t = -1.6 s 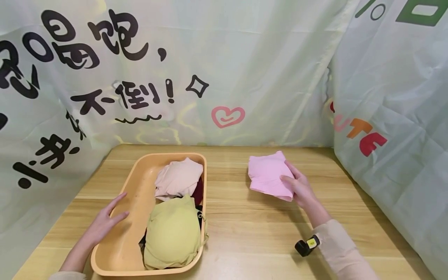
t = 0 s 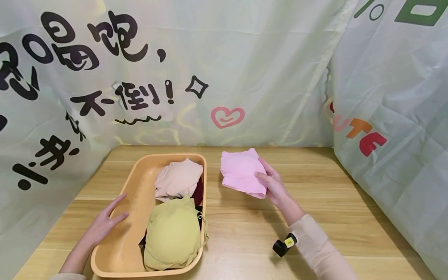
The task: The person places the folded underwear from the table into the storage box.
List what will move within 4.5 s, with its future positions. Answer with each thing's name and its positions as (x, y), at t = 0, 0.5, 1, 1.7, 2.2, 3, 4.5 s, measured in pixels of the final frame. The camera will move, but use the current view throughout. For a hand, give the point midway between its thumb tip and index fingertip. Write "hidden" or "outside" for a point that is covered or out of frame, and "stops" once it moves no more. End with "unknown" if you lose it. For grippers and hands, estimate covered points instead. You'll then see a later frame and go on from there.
folded pink underwear: (243, 173) (233, 173) (225, 173) (213, 172) (201, 172) (185, 172) (176, 179)
right hand: (261, 166) (252, 166) (243, 166) (231, 165) (219, 165) (203, 166) (193, 174)

